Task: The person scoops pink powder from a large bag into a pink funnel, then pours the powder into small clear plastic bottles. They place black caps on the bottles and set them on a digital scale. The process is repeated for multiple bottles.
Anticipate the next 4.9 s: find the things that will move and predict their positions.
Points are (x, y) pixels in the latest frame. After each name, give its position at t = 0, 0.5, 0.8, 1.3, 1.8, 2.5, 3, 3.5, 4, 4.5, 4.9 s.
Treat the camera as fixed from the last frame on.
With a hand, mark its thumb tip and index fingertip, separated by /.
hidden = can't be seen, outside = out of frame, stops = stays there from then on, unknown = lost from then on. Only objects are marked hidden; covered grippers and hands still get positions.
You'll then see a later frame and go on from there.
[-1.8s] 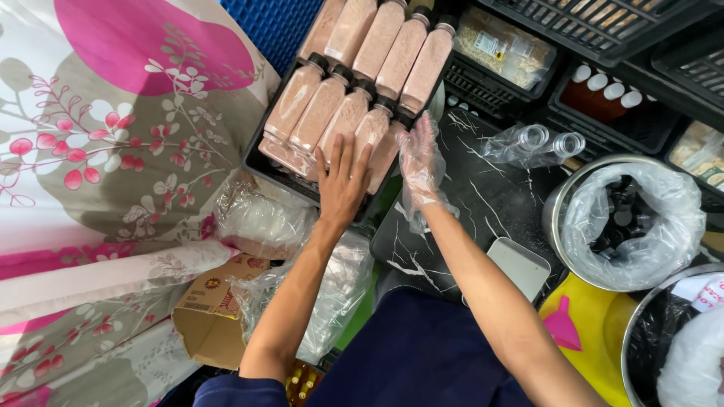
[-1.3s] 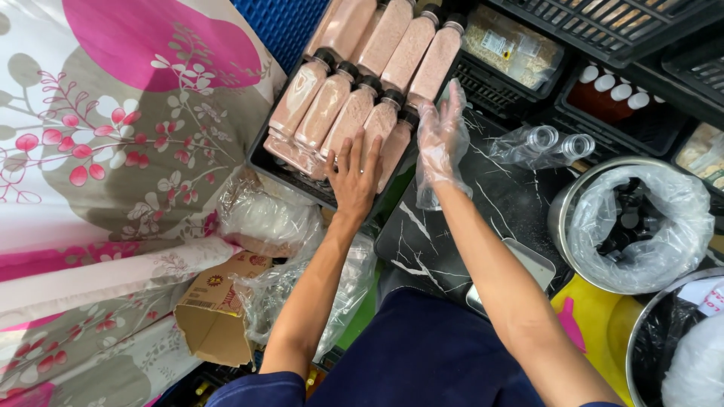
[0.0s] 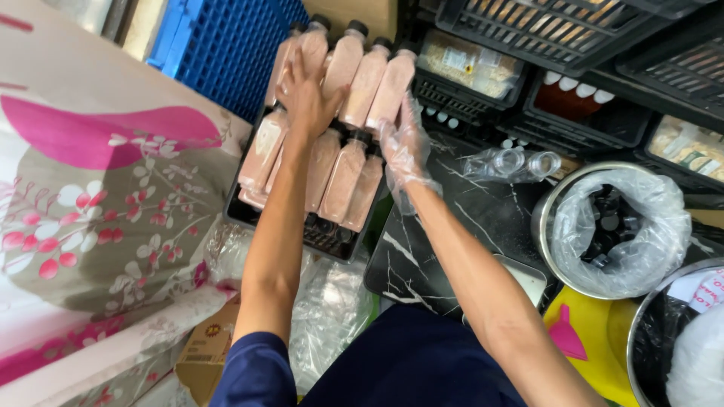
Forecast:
pink plastic funnel: (566, 335) (566, 335) (566, 335) (566, 335) (560, 336) (660, 377) (630, 350) (617, 357) (622, 360) (709, 372) outside
clear uncapped plastic bottle: (490, 165) (490, 165) (487, 163) (457, 309) (611, 343) (585, 350) hidden hidden hidden (695, 392) (719, 400)
left hand: (348, 87)/(327, 54) (475, 161)/(453, 94) (487, 185)/(488, 143) (466, 328)/(453, 290) (617, 364)/(633, 317) (593, 358)/(613, 335) (632, 373)/(642, 340) outside/(635, 338) outside/(629, 335) outside/(698, 350) outside/(717, 362)
right hand: (386, 121)/(406, 91) (409, 193)/(408, 197) (482, 299)/(476, 286) outside (585, 360)/(564, 321) (689, 390)/(674, 364) outside outside outside/(702, 328) outside outside

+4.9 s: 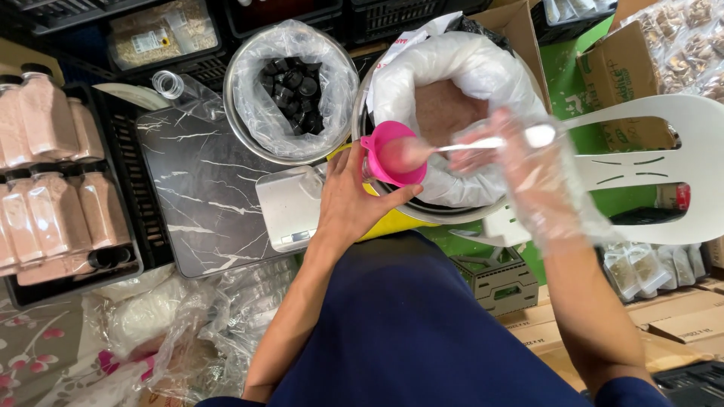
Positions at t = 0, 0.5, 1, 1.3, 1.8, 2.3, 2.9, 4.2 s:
pink plastic funnel: (396, 154) (354, 172) (356, 183) (357, 183) (379, 168) (410, 140) (361, 177) (411, 147)
metal spoon: (452, 147) (449, 141) (451, 149) (461, 140) (478, 123) (497, 144) (528, 119) (508, 115)
clear uncapped plastic bottle: (369, 176) hidden hidden hidden (354, 189) (379, 171) hidden (344, 175)
left hand: (418, 192)/(373, 145) (374, 203)/(346, 161) (375, 213)/(347, 172) (374, 212)/(346, 171) (394, 208)/(360, 158) (429, 176)/(384, 140) (382, 216)/(342, 166) (433, 184)/(388, 141)
right hand: (529, 146)/(486, 154) (526, 164)/(500, 157) (454, 107)/(451, 135) (445, 116)/(444, 119) (552, 121)/(517, 125) (512, 121)/(475, 137) (606, 141)/(568, 127) (539, 100)/(515, 122)

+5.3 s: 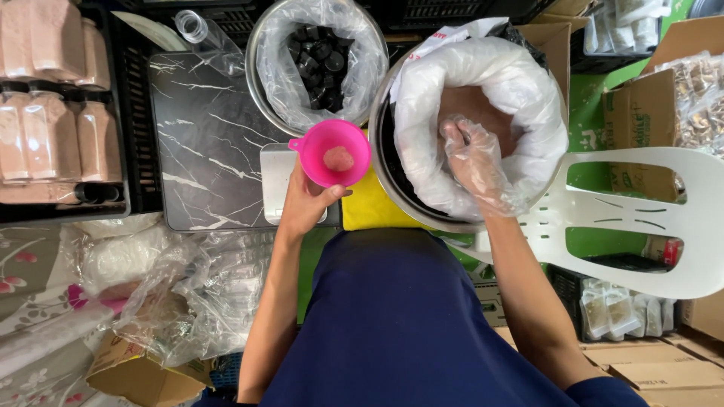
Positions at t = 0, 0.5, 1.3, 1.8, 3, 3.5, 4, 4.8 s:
pink plastic funnel: (335, 153) (358, 156) (373, 131) (343, 147) (385, 135) (339, 150) (341, 143) (378, 131)
metal spoon: (458, 132) (480, 130) (435, 147) hidden (424, 164) (498, 131) (479, 136) (518, 142)
clear uncapped plastic bottle: hidden (330, 185) hidden hidden (354, 167) hidden hidden (349, 159)
left hand: (347, 189)/(326, 138) (367, 200)/(341, 145) (378, 168)/(363, 111) (347, 187)/(333, 133) (399, 174)/(379, 123) (346, 193)/(330, 132) (343, 186)/(330, 127) (387, 167)/(366, 119)
right hand: (444, 125)/(447, 127) (523, 135)/(504, 126) (494, 228)/(486, 204) (480, 129)/(491, 134) (473, 204)/(451, 184) (531, 141)/(523, 141) (504, 128)/(495, 135) (635, 169)/(586, 150)

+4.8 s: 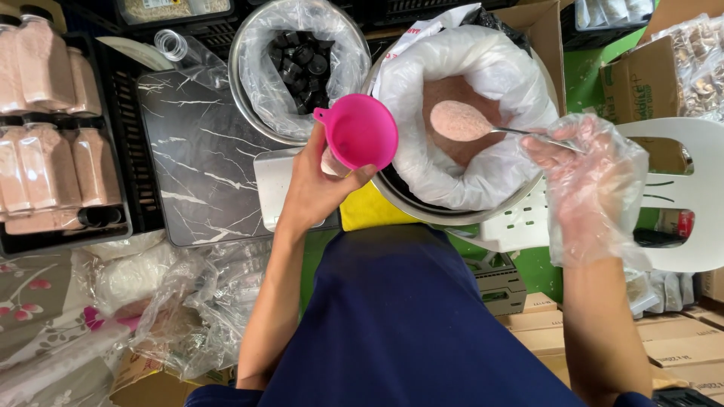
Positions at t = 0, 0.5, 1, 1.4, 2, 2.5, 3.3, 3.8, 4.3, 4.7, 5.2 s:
pink plastic funnel: (361, 132) (275, 154) (240, 195) (222, 187) (221, 185) (227, 188) (288, 189) (364, 188) (364, 186) (271, 185) (241, 189)
metal spoon: (503, 130) (289, 166) (231, 195) (208, 196) (207, 201) (227, 188) (491, 136) (492, 138) (487, 125) (465, 118) (487, 124)
clear uncapped plastic bottle: (335, 163) (287, 195) hidden hidden hidden hidden hidden hidden hidden (312, 183) (280, 182)
left hand: (373, 168)/(349, 121) (288, 182)/(274, 141) (278, 218)/(232, 166) (266, 200)/(217, 165) (254, 208)/(209, 163) (260, 210)/(216, 164) (322, 201)/(309, 193) (373, 205)/(360, 183) (365, 199)/(363, 192) (308, 201)/(300, 189) (294, 198)/(254, 164)
right hand: (625, 148)/(573, 132) (316, 154)/(303, 159) (251, 184)/(242, 184) (238, 199)/(222, 197) (237, 219)/(223, 212) (259, 180)/(257, 180) (536, 140)/(529, 143) (540, 142)/(523, 149) (524, 129)/(511, 127) (492, 110)/(483, 110) (541, 126)/(522, 126)

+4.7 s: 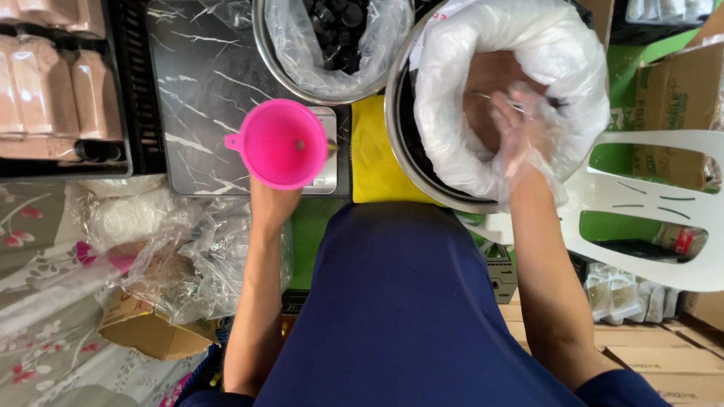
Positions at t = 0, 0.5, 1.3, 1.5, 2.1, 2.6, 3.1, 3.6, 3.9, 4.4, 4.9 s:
pink plastic funnel: (282, 144) (250, 144) (240, 131) (233, 132) (277, 136) (345, 124) (244, 130) (258, 126) (255, 125) stops
metal spoon: (498, 99) (521, 109) (528, 108) (530, 106) (553, 114) (552, 117) (495, 117) (274, 123) (267, 125) (293, 117) (283, 120)
clear uncapped plastic bottle: (326, 148) (294, 141) stops
left hand: (319, 166)/(312, 152) (305, 161)/(266, 119) (267, 165)/(218, 121) (261, 167)/(212, 120) (311, 176)/(250, 120) (364, 171)/(318, 101) (251, 176)/(230, 104) (265, 169)/(252, 102) (262, 167)/(249, 101) (256, 166)/(245, 96) (256, 166)/(245, 97)
right hand: (529, 95)/(520, 93) (580, 120)/(559, 117) (591, 119)/(571, 119) (608, 122)/(580, 117) (625, 126)/(608, 130) (598, 133)/(598, 132) (583, 142)/(547, 126) (306, 94)/(316, 116) (300, 91)/(311, 113) (340, 81)/(349, 106) (328, 92)/(335, 116)

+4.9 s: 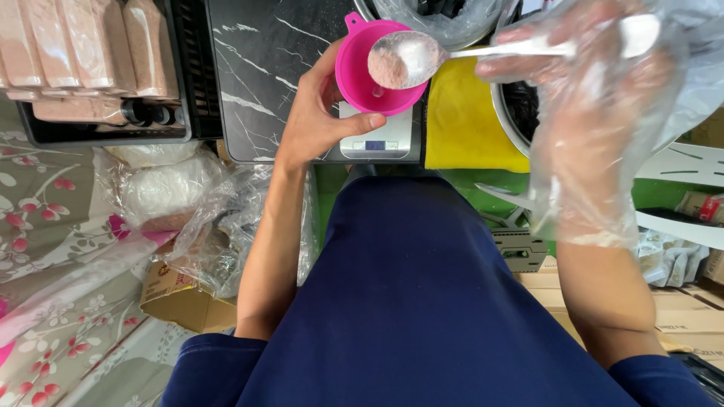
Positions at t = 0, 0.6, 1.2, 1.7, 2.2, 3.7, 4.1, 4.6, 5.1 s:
pink plastic funnel: (381, 68) (381, 68) (373, 67) (367, 60) (338, 51) (370, 69) (375, 74) (368, 73) (363, 72)
metal spoon: (481, 52) (472, 55) (420, 82) (581, 5) (693, 91) (582, 50) (467, 57) (447, 77) (470, 66)
left hand: (385, 118)/(370, 37) (385, 119)/(369, 39) (380, 119)/(363, 39) (376, 113)/(352, 32) (349, 114)/(325, 31) (383, 126)/(343, 42) (382, 127)/(353, 42) (376, 122)/(351, 46) (373, 121)/(348, 44)
right hand: (595, 5)/(550, 45) (571, 20)/(529, 40) (461, 108)/(458, 103) outside/(703, 16) outside outside/(672, 50) (580, 29)/(555, 49) (531, 54)/(504, 46) (603, 22)/(549, 66)

